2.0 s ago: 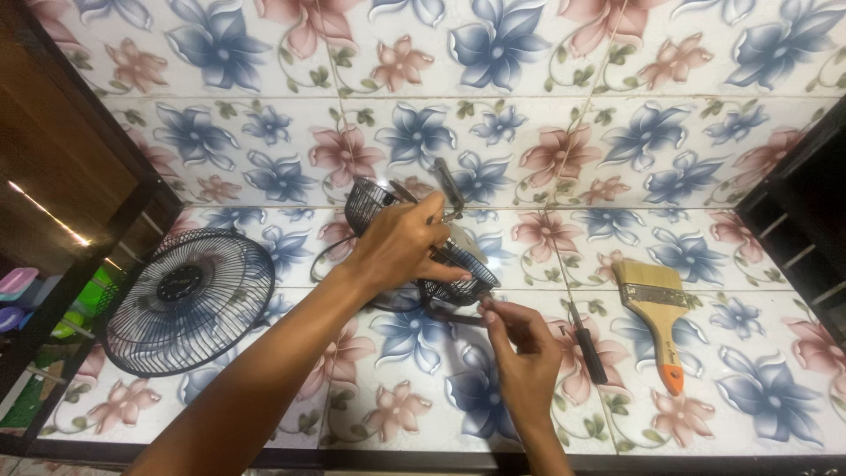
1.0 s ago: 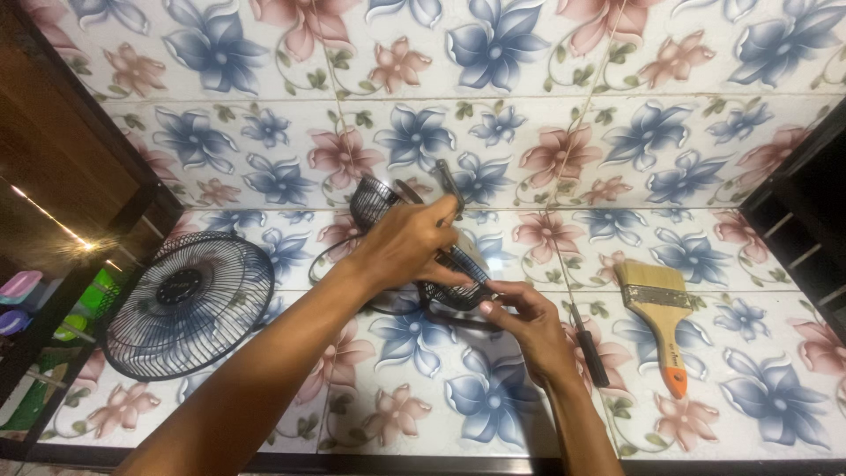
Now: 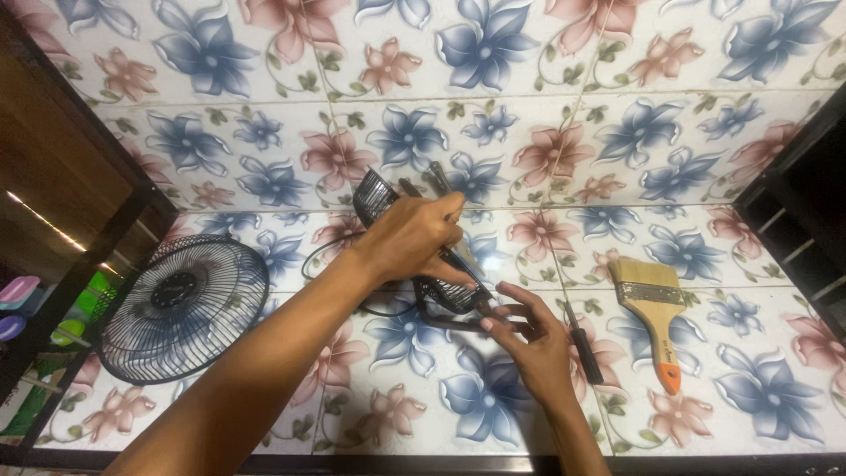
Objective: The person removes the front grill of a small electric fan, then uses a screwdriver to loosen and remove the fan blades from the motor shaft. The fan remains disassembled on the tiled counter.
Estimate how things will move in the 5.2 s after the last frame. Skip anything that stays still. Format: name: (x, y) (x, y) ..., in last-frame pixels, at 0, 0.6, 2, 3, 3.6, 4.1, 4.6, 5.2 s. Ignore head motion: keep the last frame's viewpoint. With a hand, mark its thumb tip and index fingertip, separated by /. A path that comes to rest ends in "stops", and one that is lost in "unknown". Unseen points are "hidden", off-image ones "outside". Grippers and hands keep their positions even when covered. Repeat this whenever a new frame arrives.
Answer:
black-handled screwdriver: (582, 344) (582, 342) (511, 362) (511, 357) (509, 358) (507, 357) (499, 366) (498, 365)
left hand: (465, 291)/(437, 248) (467, 291)/(441, 248) (464, 296)/(437, 254) (464, 294)/(436, 251) (465, 296)/(435, 252) (462, 298)/(436, 256) (447, 302)/(423, 265) (446, 303)/(423, 267)
right hand: (485, 326)/(500, 286) (582, 339)/(589, 335) (511, 371)/(514, 360) (527, 359)/(499, 364) (525, 363)/(503, 369) (520, 368)/(503, 367) (502, 372)/(498, 364) (490, 374)/(509, 364)

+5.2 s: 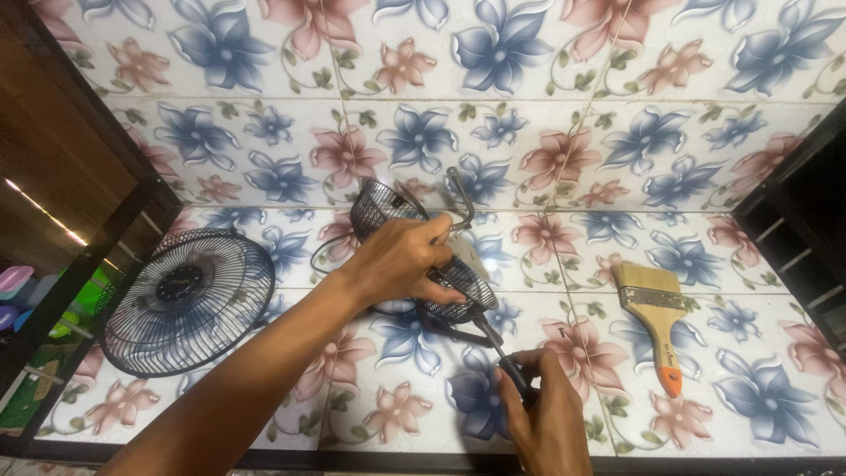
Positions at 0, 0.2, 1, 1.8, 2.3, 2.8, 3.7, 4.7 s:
black-handled screwdriver: (506, 361) (507, 359) (505, 361) (506, 359) (506, 358) (503, 358) (508, 353) (512, 341)
right hand: (497, 370)/(515, 361) (499, 363)/(513, 367) (504, 362)/(509, 373) (494, 359)/(515, 366) (496, 355)/(509, 361) (492, 358)/(513, 355) (505, 358)/(517, 364) (508, 346)/(524, 362)

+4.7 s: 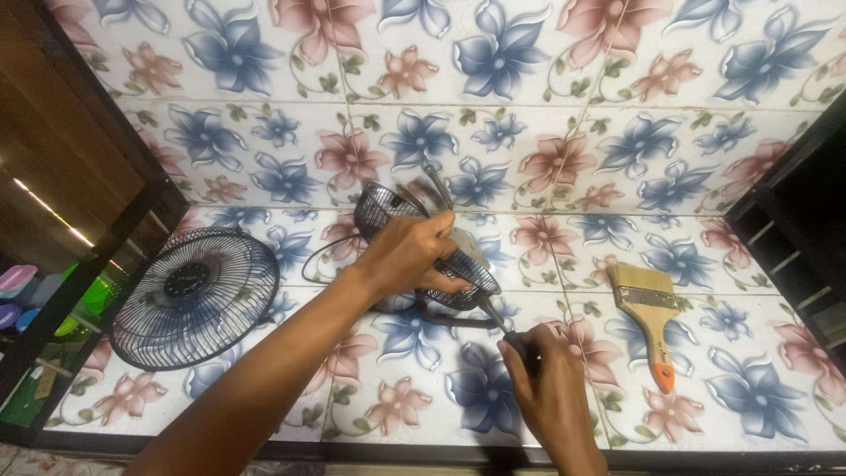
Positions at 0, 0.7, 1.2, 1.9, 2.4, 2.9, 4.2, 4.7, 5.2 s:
small black electric fan with silver blades: (426, 249) (430, 252) (422, 257) (404, 256) (404, 256) (404, 251) (417, 248) (422, 250) (452, 234)
black-handled screwdriver: (513, 338) (490, 337) (469, 383) (544, 363) (524, 351) (483, 365) (520, 342) (518, 340) (514, 339)
left hand: (461, 287)/(436, 258) (431, 298)/(404, 254) (432, 348)/(359, 302) (322, 297)/(294, 273) (432, 331)/(453, 318) (445, 330)/(480, 321) (452, 331)/(458, 317) (457, 331)/(463, 319) (471, 319)/(470, 306)
right hand: (509, 344)/(525, 359) (487, 342)/(487, 328) (463, 385)/(471, 371) (541, 352)/(536, 347) (512, 348)/(512, 346) (474, 365)/(478, 346) (507, 341)/(512, 332) stops

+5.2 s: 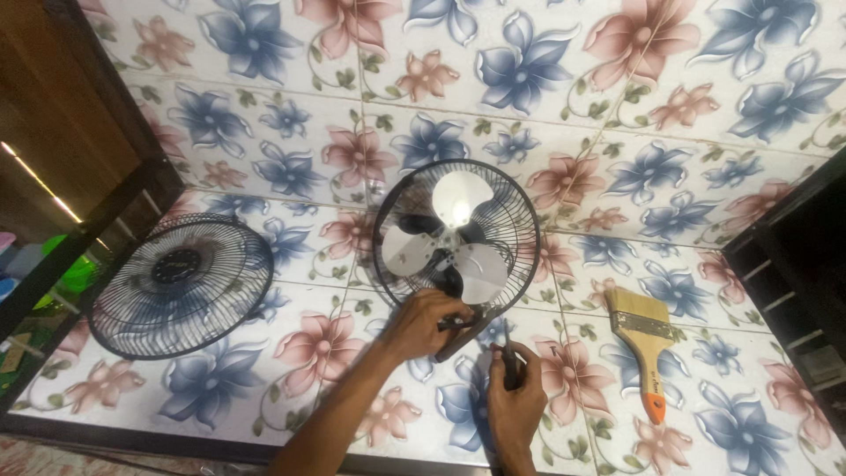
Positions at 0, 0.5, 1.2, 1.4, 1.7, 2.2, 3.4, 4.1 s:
black-handled screwdriver: (509, 357) (512, 358) (516, 354) (511, 355) (504, 333) (500, 324) stops
left hand: (467, 333)/(468, 320) (443, 301)/(450, 287) (481, 324)/(471, 318) (478, 319)/(472, 308) (473, 320)/(470, 308) (471, 326)/(468, 309) (477, 319)/(476, 308) (478, 319)/(473, 308)
right hand: (498, 358)/(505, 349) (500, 354)/(507, 350) (504, 349)/(512, 345) (494, 352)/(498, 345) (491, 336)/(491, 325) (485, 323)/(487, 309) (489, 323)/(493, 309) (485, 320)/(485, 310)

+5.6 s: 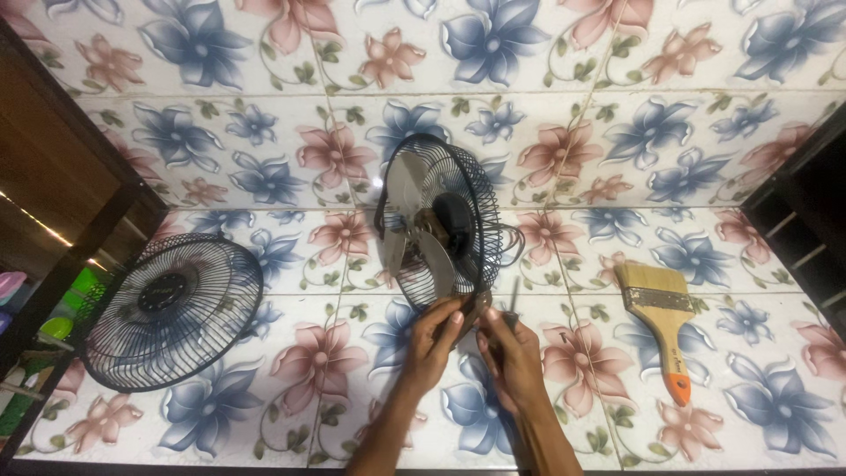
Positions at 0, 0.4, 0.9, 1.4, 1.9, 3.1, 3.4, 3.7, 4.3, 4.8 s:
black-handled screwdriver: (509, 317) (508, 317) (492, 329) (486, 328) (496, 338) (557, 344) (519, 316) (518, 314) (519, 324) (514, 321)
left hand: (460, 313)/(469, 299) (449, 331)/(459, 306) (444, 324)/(451, 309) (452, 317)/(455, 300) (449, 314)/(453, 297) (445, 313)/(448, 300) (446, 315)/(447, 301) (452, 316)/(453, 303) (457, 316)/(460, 299) (456, 313)/(460, 298)
right hand: (491, 314)/(478, 322) (477, 325)/(474, 312) (465, 331)/(478, 316) (465, 331)/(473, 322) (479, 334)/(487, 325) (536, 341)/(538, 332) (497, 318)/(496, 310) (497, 310)/(497, 301) (500, 312)/(498, 310) (491, 312)/(494, 308)

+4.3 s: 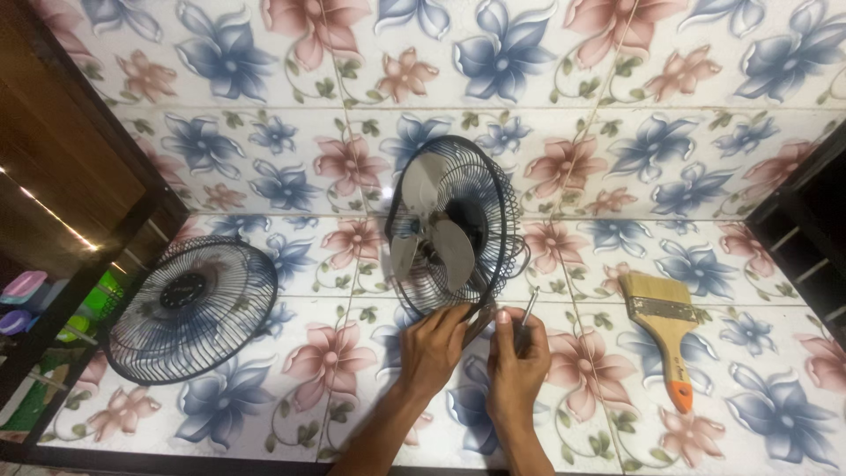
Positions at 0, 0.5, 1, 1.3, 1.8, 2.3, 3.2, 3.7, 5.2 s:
black-handled screwdriver: (522, 328) (517, 324) (514, 321) (518, 320) (529, 341) (525, 355) (525, 358) (525, 354) (528, 348)
right hand: (504, 316)/(502, 314) (495, 315)/(498, 312) (488, 316)/(493, 313) (495, 311)/(496, 311) (509, 341)/(513, 323) (515, 362)/(526, 348) (514, 367)/(523, 349) (515, 359)/(525, 343) (516, 352)/(532, 355)

